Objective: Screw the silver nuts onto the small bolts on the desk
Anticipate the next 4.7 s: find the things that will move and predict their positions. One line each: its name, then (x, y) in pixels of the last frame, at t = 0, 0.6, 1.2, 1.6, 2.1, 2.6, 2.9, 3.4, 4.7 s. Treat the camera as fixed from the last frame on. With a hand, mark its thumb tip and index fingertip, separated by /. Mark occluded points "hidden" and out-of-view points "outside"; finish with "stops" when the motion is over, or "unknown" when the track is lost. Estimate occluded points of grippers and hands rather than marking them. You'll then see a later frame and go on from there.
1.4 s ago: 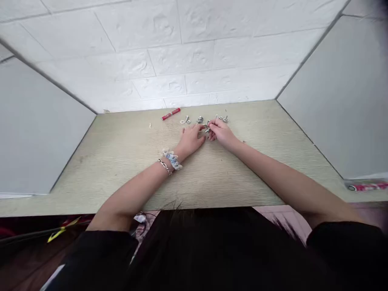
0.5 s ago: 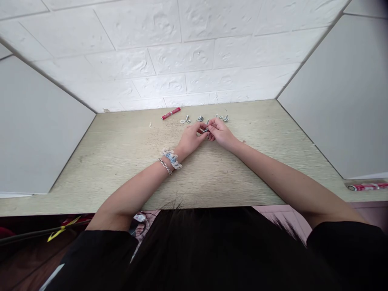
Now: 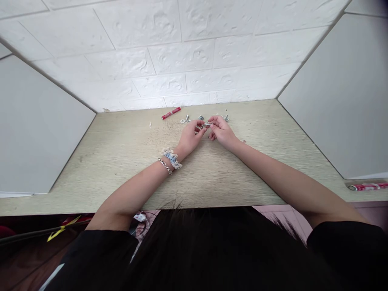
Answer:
left hand: (205, 129)/(204, 125) (204, 129)/(208, 124) (199, 127)/(203, 126) (199, 129)/(201, 131) (201, 131)/(203, 132) (208, 133)/(210, 125) (197, 130)/(202, 131) (187, 127)/(192, 128) (209, 140)/(215, 140)
right hand: (209, 125)/(209, 122) (204, 130)/(205, 127) (208, 131)/(202, 129) (206, 133)/(202, 134) (206, 134)/(202, 132) (211, 132)/(207, 124) (210, 129)/(207, 124) (211, 130)/(205, 129) (211, 126)/(208, 129)

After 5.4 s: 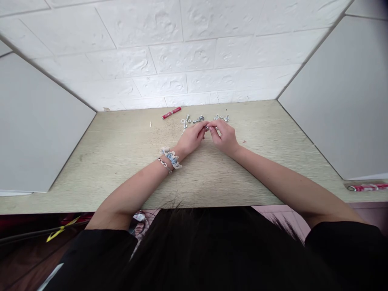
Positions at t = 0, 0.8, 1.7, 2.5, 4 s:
small silver bolt: (227, 119) (227, 119) (227, 119) (225, 119) (206, 125)
left hand: (204, 129)/(210, 125) (208, 130)/(210, 127) (205, 126)/(206, 127) (203, 130)/(199, 133) (206, 128)/(209, 111)
right hand: (211, 127)/(206, 129) (210, 121)/(213, 135) (220, 119)/(217, 119) (228, 122)/(220, 123) (205, 136)/(203, 122)

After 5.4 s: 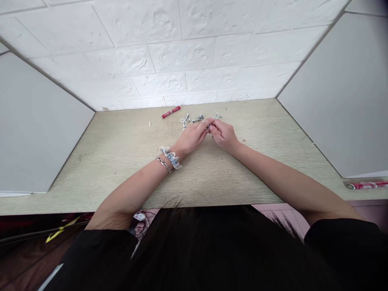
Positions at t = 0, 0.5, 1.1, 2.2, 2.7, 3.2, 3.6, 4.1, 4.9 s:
left hand: (208, 130)/(214, 119) (208, 129)/(212, 121) (209, 131)/(211, 123) (210, 130)/(208, 128) stops
right hand: (210, 126)/(209, 131) (210, 127)/(207, 128) (210, 124)/(210, 132) (211, 122)/(211, 133) (210, 124)/(209, 130) (208, 126)/(208, 127) (209, 127)/(207, 126) (210, 131)/(207, 123) (211, 124)/(215, 133)

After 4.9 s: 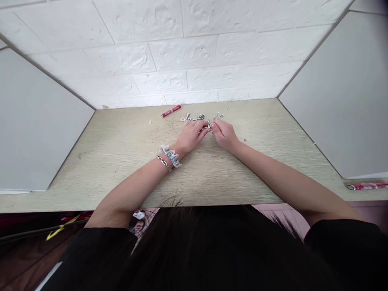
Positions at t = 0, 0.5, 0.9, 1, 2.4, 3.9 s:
right hand: (212, 123)/(216, 132) (212, 123)/(214, 132) (211, 124)/(209, 128) (210, 125)/(209, 127) (212, 123)/(213, 133) (211, 125)/(212, 129)

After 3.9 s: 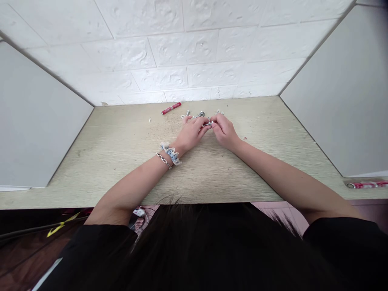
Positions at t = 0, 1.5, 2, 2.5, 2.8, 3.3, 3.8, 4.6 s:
left hand: (208, 124)/(209, 125) (208, 125)/(208, 124) (209, 125)/(209, 124) (208, 126)/(209, 126) (208, 125)/(209, 126) (209, 125)/(209, 126) (211, 130)/(209, 129) (211, 129)/(208, 135)

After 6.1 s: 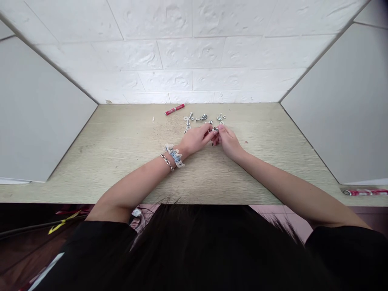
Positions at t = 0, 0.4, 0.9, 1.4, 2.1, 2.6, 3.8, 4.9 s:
right hand: (218, 121)/(215, 135) (218, 121)/(215, 134) (216, 122)/(216, 134) (214, 123)/(214, 134) (218, 121)/(220, 140) (214, 121)/(216, 138) (212, 125)/(215, 133) (213, 134)/(213, 130)

